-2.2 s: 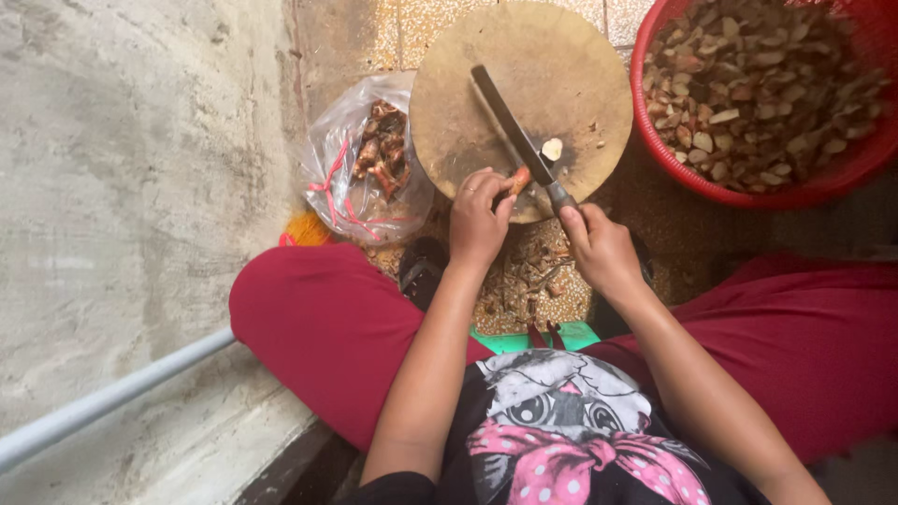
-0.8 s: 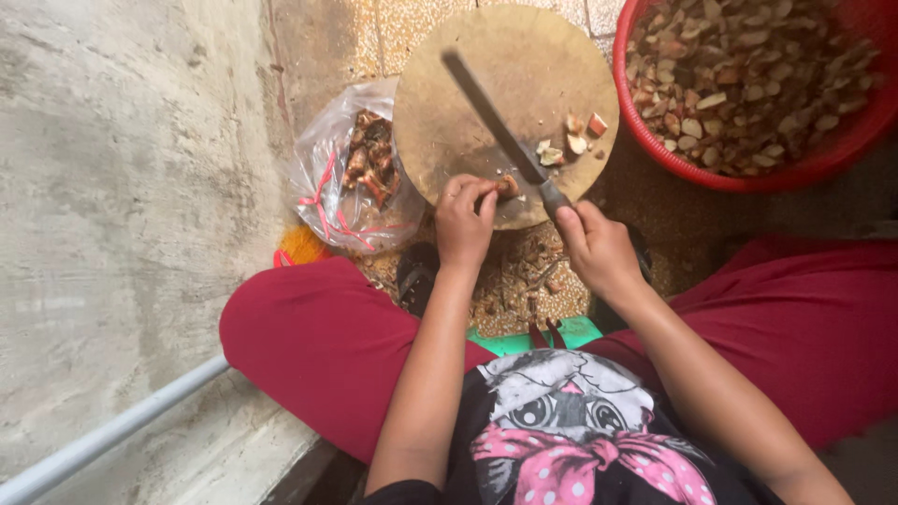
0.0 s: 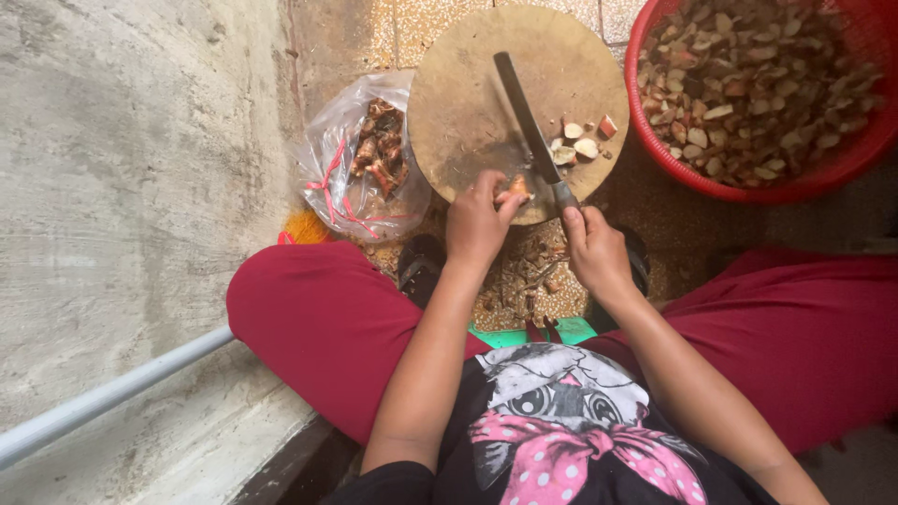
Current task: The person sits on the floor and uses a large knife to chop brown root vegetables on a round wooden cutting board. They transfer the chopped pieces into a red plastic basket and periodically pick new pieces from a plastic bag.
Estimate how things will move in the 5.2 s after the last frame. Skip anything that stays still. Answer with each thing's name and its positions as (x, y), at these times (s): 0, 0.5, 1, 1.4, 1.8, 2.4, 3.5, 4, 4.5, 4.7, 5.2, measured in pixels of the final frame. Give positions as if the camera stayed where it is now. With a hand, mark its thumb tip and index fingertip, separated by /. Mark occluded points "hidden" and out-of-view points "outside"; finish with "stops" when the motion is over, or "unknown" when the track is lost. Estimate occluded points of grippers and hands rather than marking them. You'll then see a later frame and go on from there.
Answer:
large knife with wooden handle: (542, 154) (522, 163) (520, 153) (518, 151) (517, 150) (759, 78) (867, 66) outside (810, 173) (716, 121) (498, 126)
handful of root slices: (579, 142) (579, 142) (579, 142) (579, 142) (579, 142) (579, 142) (545, 104) hidden hidden hidden hidden
left hand: (519, 200)/(501, 186) (508, 193)/(504, 181) (505, 195)/(509, 183) (508, 193)/(520, 188) (507, 200)/(515, 190) (569, 203)/(523, 132) (527, 89)/(526, 97) outside (673, 228)/(641, 142) (587, 177)/(578, 150) (374, 189)/(366, 189)
right hand: (567, 208)/(573, 227) (558, 214)/(571, 222) (564, 219)/(576, 219) (563, 217)/(578, 222) (564, 220)/(574, 217) (807, 162)/(765, 183) (893, 159)/(838, 183) outside/(870, 165) (838, 117)/(788, 129) (730, 103)/(696, 122) (550, 164)/(571, 163)

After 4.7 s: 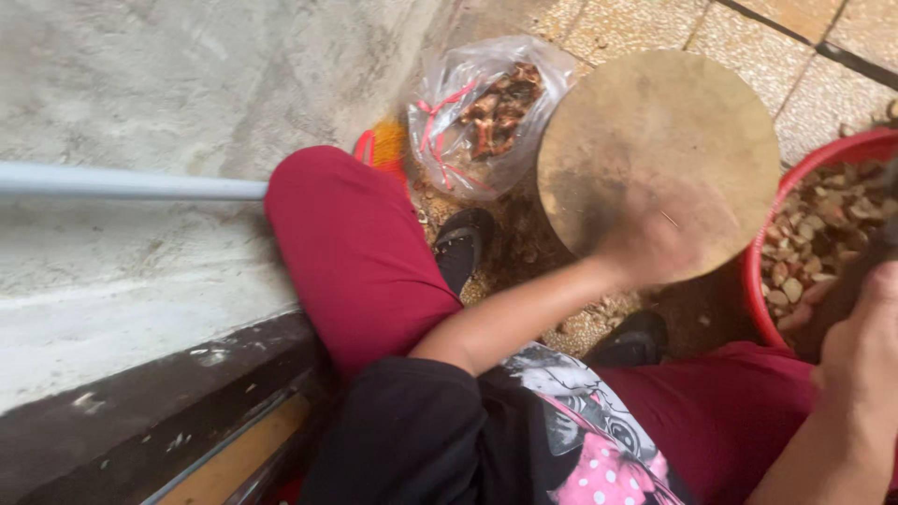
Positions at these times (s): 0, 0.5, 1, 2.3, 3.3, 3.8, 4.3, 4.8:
large knife with wooden handle: (863, 281) (651, 162) (676, 192) (665, 254) (683, 133) (751, 176) (569, 168) (551, 212)
branched reddish-brown root: hidden hidden (470, 88) (632, 181) (645, 170) (643, 183) (555, 225) (521, 216)
left hand: (697, 255)/(707, 227) (475, 145)/(468, 139) (490, 91)/(477, 101) (614, 204)/(612, 204) (586, 224)/(592, 217) (621, 190)/(626, 184) (548, 233)/(542, 221) (543, 240)/(535, 225)
right hand: (892, 274)/(840, 269) (681, 225)/(696, 236) (704, 262)/(731, 250) (658, 322)/(673, 337) (666, 212)/(677, 223) (718, 251)/(756, 242) (587, 248)/(615, 235) (569, 277)/(579, 276)

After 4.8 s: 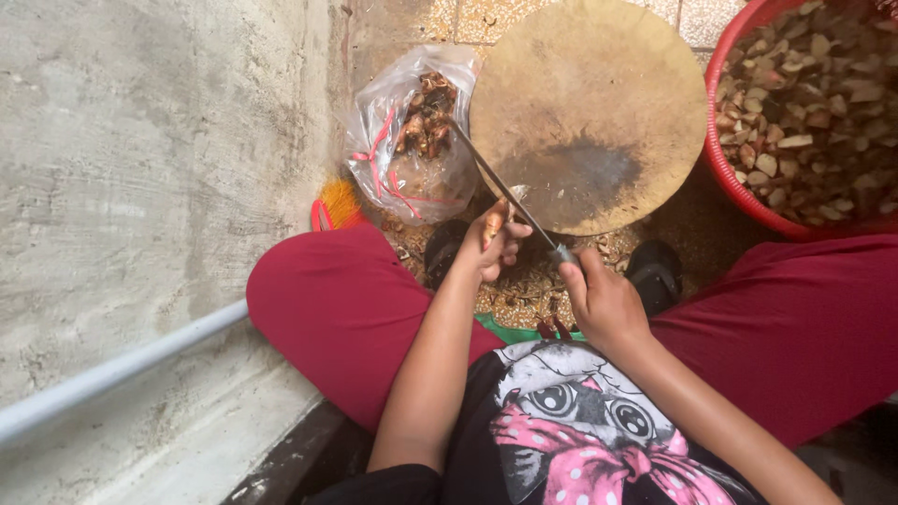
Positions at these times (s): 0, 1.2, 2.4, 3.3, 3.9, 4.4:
large knife with wooden handle: (522, 210) (529, 195) (521, 212) (526, 201) (547, 200) (540, 207)
branched reddish-brown root: (495, 223) (513, 217) (508, 239) (521, 242) (475, 242) (462, 218)
left hand: (527, 232)/(513, 220) (517, 236)/(519, 223) (532, 250)/(528, 243) (529, 238)/(531, 237) (489, 216)/(494, 218) (469, 189)/(465, 195)
right hand: (565, 267)/(575, 260) (556, 253)/(584, 243) (558, 267)/(584, 262) (556, 261)/(585, 257) (561, 262)/(590, 252) (553, 277)/(584, 263)

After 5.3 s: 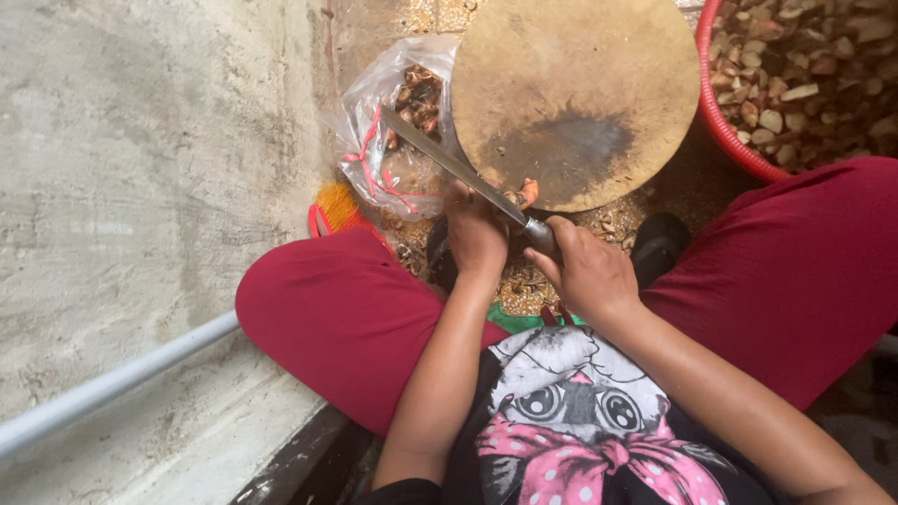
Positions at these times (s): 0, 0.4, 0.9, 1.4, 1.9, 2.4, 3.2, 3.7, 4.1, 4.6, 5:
large knife with wooden handle: (483, 188) (485, 187) (525, 159) (523, 171) (523, 139) (546, 165) (536, 138) (514, 163) (514, 173) (499, 151) (511, 176)
left hand: (502, 201)/(492, 189) (504, 204)/(495, 186) (539, 224)/(536, 202) (534, 225)/(531, 236) (528, 211)/(526, 213) (536, 218)/(527, 227) (535, 218)/(529, 217) (526, 218)/(517, 221) (526, 219)/(515, 223) (525, 218)/(517, 215) (530, 228)/(520, 224)
right hand: (527, 257)/(550, 221) (534, 259)/(556, 226) (554, 232)/(577, 210) (563, 231)/(582, 230) (573, 227)/(579, 218) (580, 206)/(568, 233) (584, 228)/(585, 220) (572, 230)/(582, 228) (567, 228)/(583, 235) (575, 252)/(579, 236) (561, 234)/(575, 244)

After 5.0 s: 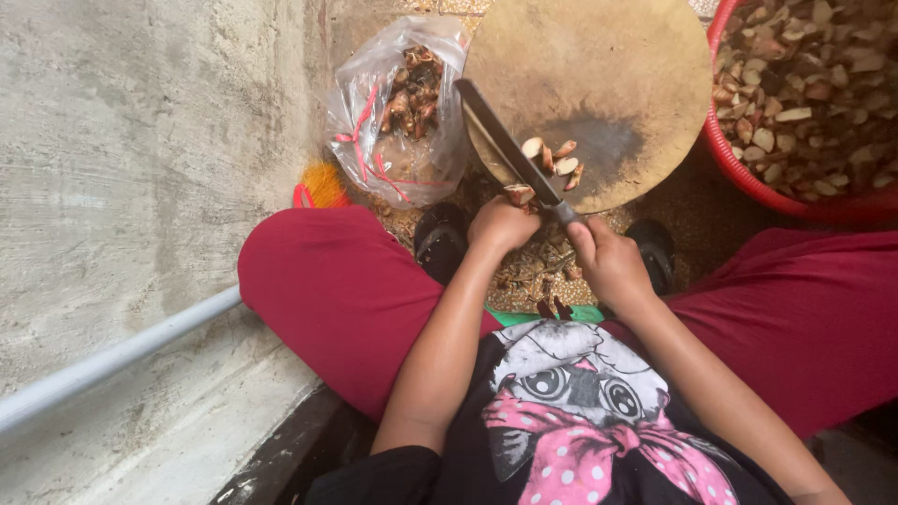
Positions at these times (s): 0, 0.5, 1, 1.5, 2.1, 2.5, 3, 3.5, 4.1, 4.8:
large knife with wooden handle: (525, 168) (524, 175) (563, 152) (565, 143) (575, 166) (599, 121) (558, 152) (547, 160) (571, 179) (549, 157)
branched reddish-brown root: (518, 195) (521, 201) (511, 181) (531, 168) (520, 172) (527, 180) (509, 167) (525, 175) (540, 175) (547, 179)
left hand: (537, 223)/(526, 219) (532, 234)/(520, 225) (515, 200)/(489, 180) (526, 178)/(520, 157) (513, 178)/(504, 161) (529, 186)/(520, 176) (511, 168)/(504, 158) (525, 173)/(510, 164) (528, 186)/(532, 183) (545, 191)/(545, 184)
right hand: (572, 228)/(583, 239) (576, 227)/(578, 234) (595, 209)/(596, 234) (599, 211)/(604, 215) (605, 211)/(592, 236) (608, 219)/(615, 217) (607, 210)/(599, 228) (588, 224)/(604, 225) (597, 227)/(606, 230) (590, 219)/(600, 232)

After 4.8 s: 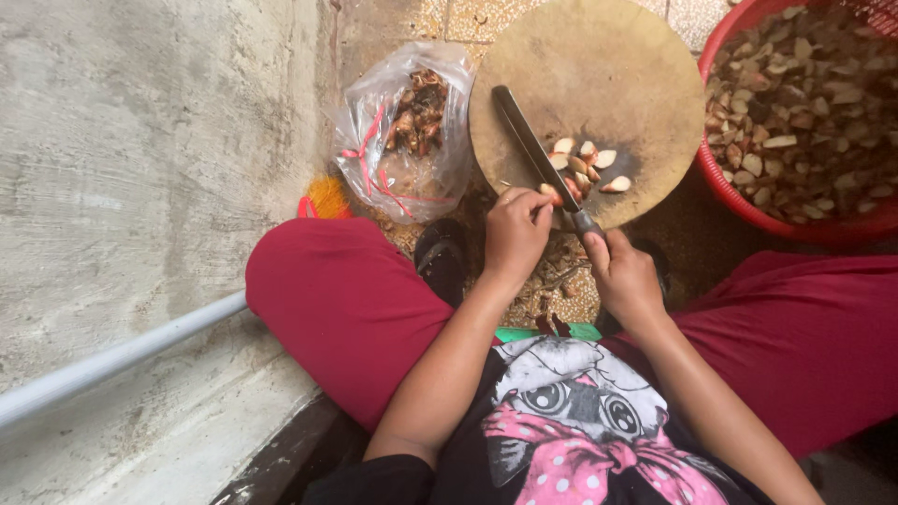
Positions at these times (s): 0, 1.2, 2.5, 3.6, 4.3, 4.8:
large knife with wooden handle: (550, 174) (553, 185) outside outside (597, 135) (613, 168)
handful of root slices: (585, 168) (585, 168) (607, 153) hidden hidden hidden
round wooden cutting board: (586, 112) (586, 112) (586, 112) (586, 112) (586, 112) (605, 123)
left hand: (547, 206)/(546, 200) (551, 214)/(548, 202) (639, 179)/(634, 151) (573, 84)/(557, 55) (482, 147)/(472, 141) (446, 87)/(465, 88)
right hand: (590, 235)/(598, 248) (594, 234)/(584, 258) (888, 244)/(859, 242) outside (636, 186)/(649, 191) (682, 136)/(647, 132)

